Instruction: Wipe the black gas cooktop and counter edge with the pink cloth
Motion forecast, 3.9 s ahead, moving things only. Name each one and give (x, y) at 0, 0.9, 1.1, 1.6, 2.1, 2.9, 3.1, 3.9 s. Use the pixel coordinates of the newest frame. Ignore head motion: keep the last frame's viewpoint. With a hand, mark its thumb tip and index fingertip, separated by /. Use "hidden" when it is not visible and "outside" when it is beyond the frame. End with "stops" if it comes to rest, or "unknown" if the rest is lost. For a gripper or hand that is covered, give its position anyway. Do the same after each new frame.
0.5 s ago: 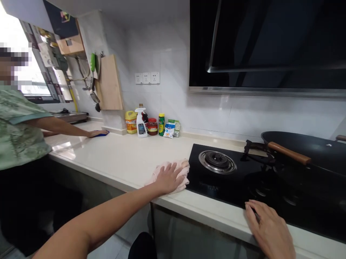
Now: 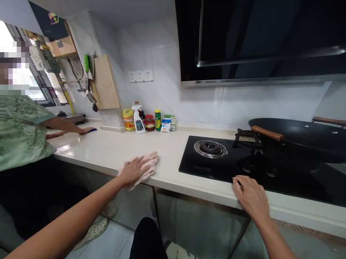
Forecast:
pink cloth: (141, 169) (213, 191) (222, 190) (218, 190) (185, 182) (301, 198) (280, 184) (218, 159)
left hand: (149, 168)/(152, 164) (241, 210)/(240, 185) (252, 212)/(256, 191) (181, 164)/(183, 163) (179, 160)/(178, 160) (181, 164)/(180, 162) (181, 164)/(181, 163) (181, 167)/(182, 164)
right hand: (235, 182)/(233, 179) (236, 183)/(228, 180) (234, 186)/(228, 181) (207, 202)/(209, 181) (181, 195)/(181, 175) (307, 194)/(297, 187) (283, 179)/(281, 173) (220, 158)/(218, 156)

